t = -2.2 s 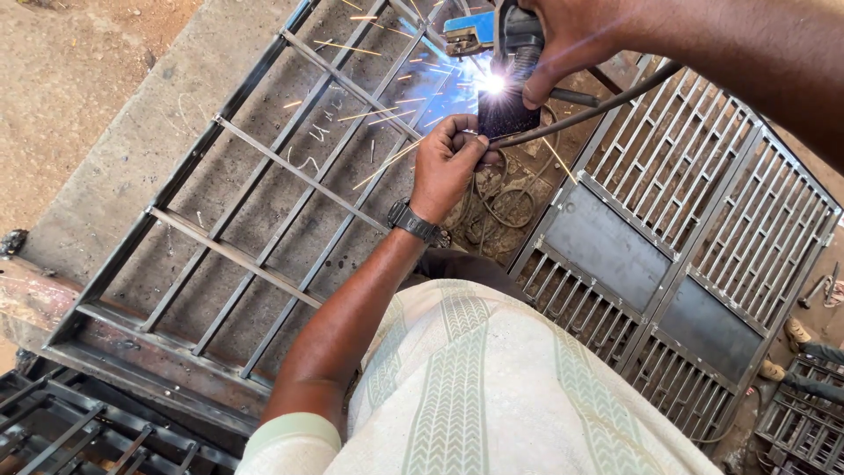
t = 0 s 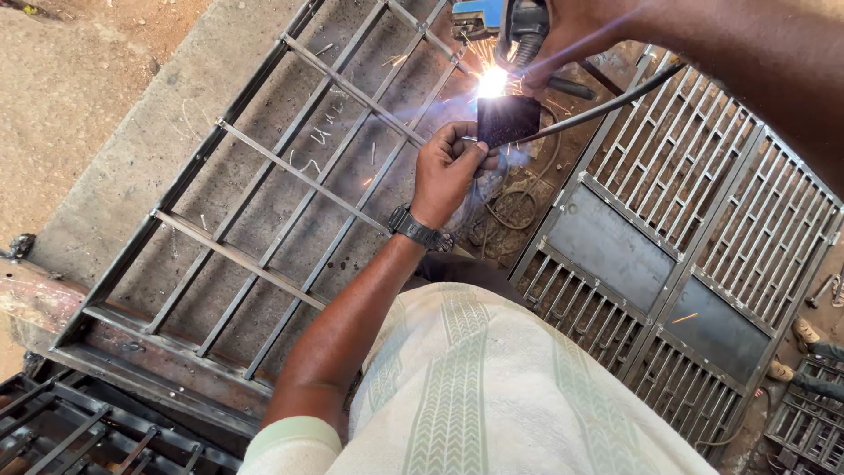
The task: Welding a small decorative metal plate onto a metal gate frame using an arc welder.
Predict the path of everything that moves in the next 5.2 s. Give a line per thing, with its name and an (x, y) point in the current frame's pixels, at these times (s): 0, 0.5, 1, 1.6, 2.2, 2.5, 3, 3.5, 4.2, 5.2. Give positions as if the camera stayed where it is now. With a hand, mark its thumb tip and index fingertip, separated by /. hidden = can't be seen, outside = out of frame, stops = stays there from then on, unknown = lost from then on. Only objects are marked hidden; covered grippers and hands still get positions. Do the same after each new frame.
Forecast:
dark welding glass piece: (508, 119) (510, 119) (447, 93) (428, 86) (505, 120) (505, 120) (508, 115) (410, 100) (258, 202) (353, 112)
blue and black electrode holder: (520, 26) (521, 27) (526, 19) (526, 24) (523, 27) (526, 27) (539, 6) outside (531, 15) (454, 99)
left hand: (481, 144)/(482, 131) (483, 144)/(483, 131) (433, 126)/(428, 114) (419, 123)/(413, 111) (475, 147)/(478, 133) (475, 147)/(477, 132) (478, 142)/(478, 128) (397, 133)/(392, 122) (277, 230)/(267, 228) (369, 163)/(347, 152)
right hand: (532, 88)/(522, 10) (533, 90)/(528, 22) (536, 77)/(554, 26) (542, 84)/(566, 34) (537, 92)/(534, 5) (536, 86)/(551, 25) (545, 73)/outside outside (524, 5)/(511, 6) (449, 132)/(443, 107)

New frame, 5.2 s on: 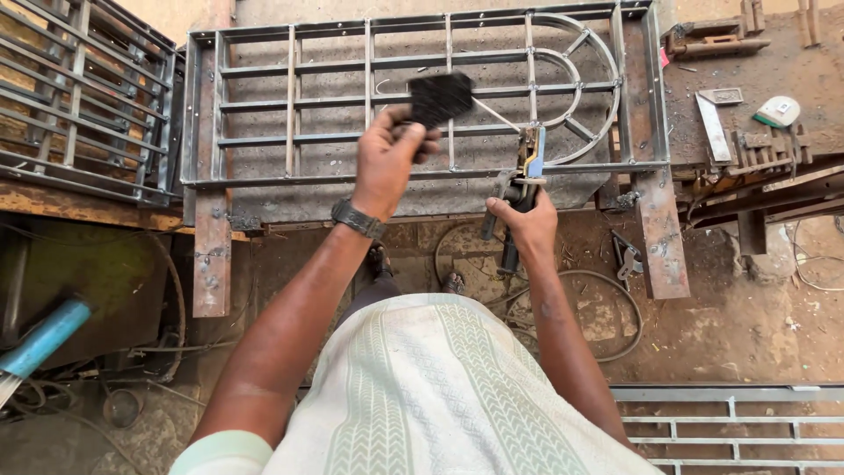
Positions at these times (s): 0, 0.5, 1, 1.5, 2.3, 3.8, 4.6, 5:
dark welding glass piece: (440, 99) (465, 114) (460, 114) (458, 113) (353, 89) (400, 116) (382, 110) (243, 120)
blue and black electrode holder: (521, 193) (523, 189) (523, 194) (524, 196) (474, 189) (469, 190) (474, 191) (412, 182)
left hand: (416, 128)/(416, 114) (441, 135)/(443, 126) (435, 134)/(438, 125) (434, 133)/(437, 126) (350, 115)/(345, 110) (379, 135)/(380, 127) (361, 134)/(361, 127) (255, 145)/(249, 142)
right hand: (493, 201)/(513, 194) (496, 203)/(514, 191) (501, 205)/(514, 199) (506, 206)/(515, 198) (449, 206)/(471, 190) (445, 207)/(460, 196) (445, 209)/(466, 191) (389, 210)/(409, 183)

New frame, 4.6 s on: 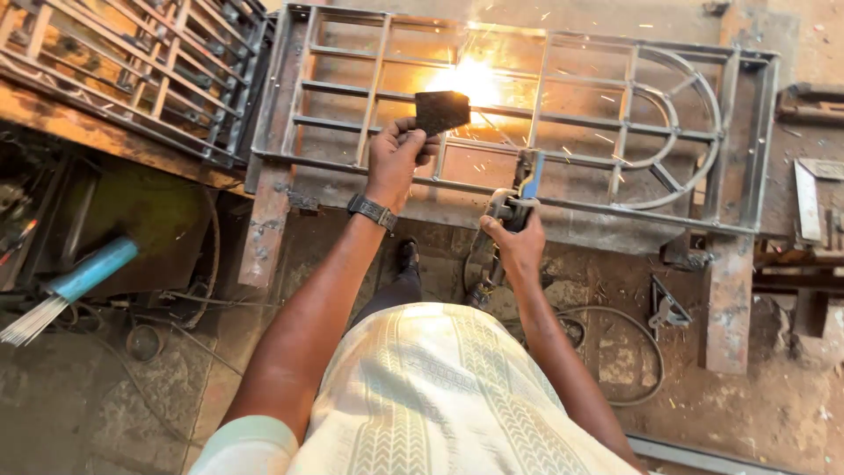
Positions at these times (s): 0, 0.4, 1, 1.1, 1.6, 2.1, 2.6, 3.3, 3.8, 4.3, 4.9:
dark welding glass piece: (442, 111) (308, 95) (396, 120) (397, 121) (394, 122) (394, 121) (395, 121) (399, 118) (385, 84) (496, 94) (504, 92)
blue and black electrode holder: (514, 208) (455, 186) (450, 186) (452, 188) (454, 192) (458, 193) (458, 195) (464, 196) (483, 177) stops
left hand: (417, 130)/(417, 123) (314, 121)/(309, 117) (375, 142)/(377, 132) (375, 142)/(378, 134) (376, 145)/(377, 138) (375, 145)/(377, 138) (377, 142)/(379, 136) (378, 142)/(380, 131) (373, 108)/(370, 103) (462, 111)/(472, 101) (471, 108)/(480, 100)
right hand: (481, 220)/(505, 206) (427, 210)/(452, 187) (420, 211)/(447, 186) (423, 211)/(447, 188) (427, 214)/(450, 194) (430, 213)/(450, 195) (430, 218)/(452, 196) (431, 222)/(461, 198) (466, 190)/(489, 176) (464, 185)/(492, 167) (467, 187)/(492, 168)

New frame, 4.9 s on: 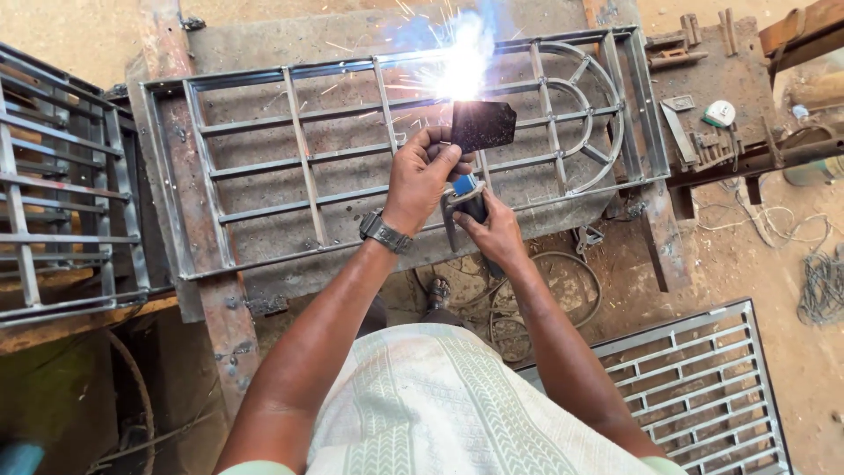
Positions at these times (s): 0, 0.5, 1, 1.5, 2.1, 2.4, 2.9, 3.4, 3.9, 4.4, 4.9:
dark welding glass piece: (483, 124) (488, 129) (431, 86) (414, 119) (411, 154) (477, 194) (494, 209) (495, 206) (492, 206) (462, 199) (345, 182)
blue and black electrode holder: (467, 197) (478, 201) (549, 189) (528, 238) (489, 261) (486, 259) (489, 265) (490, 262) (491, 262) (486, 257) (429, 273)
left hand: (455, 148)/(457, 136) (461, 149)/(464, 138) (409, 119)/(410, 104) (393, 147)/(393, 136) (398, 182)/(396, 173) (447, 216)/(450, 201) (468, 226)/(472, 216) (468, 225)/(471, 214) (465, 223)/(467, 210) (436, 222)/(439, 209) (341, 212)/(339, 204)
right hand: (455, 216)/(468, 190) (463, 220)/(486, 192) (524, 216)/(548, 184) (516, 282)/(530, 280) (498, 308)/(508, 296) (497, 305)/(508, 292) (495, 303)/(511, 293) (496, 305)/(506, 294) (496, 304)/(508, 295) (490, 304)/(502, 295) (452, 316)/(466, 299)

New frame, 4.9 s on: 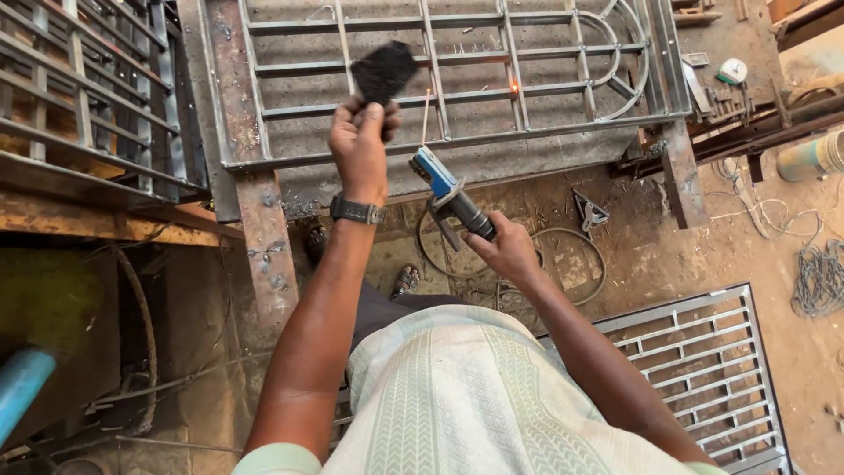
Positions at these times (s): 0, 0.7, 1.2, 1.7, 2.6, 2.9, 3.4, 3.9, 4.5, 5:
dark welding glass piece: (384, 73) (448, 120) (447, 120) (448, 117) (353, 52) (457, 68) (454, 67) (448, 66) (448, 66) (334, 53)
blue and black electrode holder: (448, 195) (454, 191) (454, 192) (456, 189) (439, 101) (454, 119) (456, 114) (453, 113) (454, 112) (409, 97)
left hand: (377, 105)/(374, 97) (423, 139)/(426, 128) (423, 141)/(426, 131) (424, 138)/(427, 129) (353, 88)/(349, 80) (425, 98)/(427, 81) (426, 95)/(427, 79) (422, 94)/(423, 79) (421, 94)/(423, 81) (337, 90)/(333, 82)
right hand: (469, 239)/(482, 225) (467, 233)/(480, 222) (467, 229)/(483, 219) (466, 227)/(483, 220) (453, 145)/(476, 141) (454, 146)/(477, 140) (455, 144)/(476, 140) (451, 144)/(474, 140) (451, 142)/(471, 142) (432, 145)/(449, 135)

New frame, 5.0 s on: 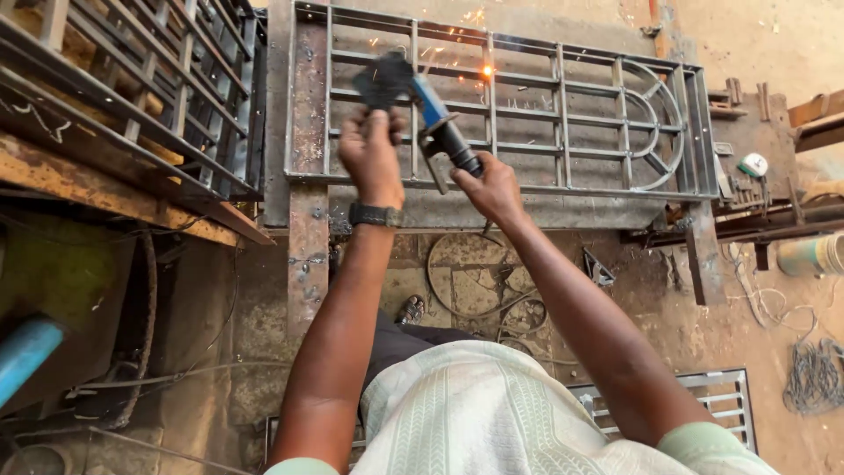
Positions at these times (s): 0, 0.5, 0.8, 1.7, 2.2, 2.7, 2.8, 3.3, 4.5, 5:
dark welding glass piece: (384, 80) (375, 77) (437, 92) (435, 93) (432, 94) (415, 95) (380, 92) (339, 124) (412, 157) (375, 142)
blue and black electrode holder: (440, 128) (418, 126) (436, 141) (436, 141) (435, 141) (433, 141) (423, 148) (411, 195) (417, 213) (414, 206)
left hand: (381, 112)/(379, 105) (368, 112)/(368, 103) (411, 118)/(411, 105) (412, 119)/(411, 108) (410, 120)/(411, 109) (392, 121)/(392, 111) (368, 124)/(366, 114) (333, 156)/(328, 148) (389, 180)/(390, 168) (357, 171)/(356, 161)
right hand: (458, 174)/(473, 166) (433, 171)/(449, 165) (432, 168)/(450, 159) (433, 167)/(448, 162) (431, 167)/(448, 164) (433, 176)/(450, 170) (436, 193)/(454, 188) (431, 240)/(450, 228) (426, 249)/(446, 241) (432, 251)/(445, 234)

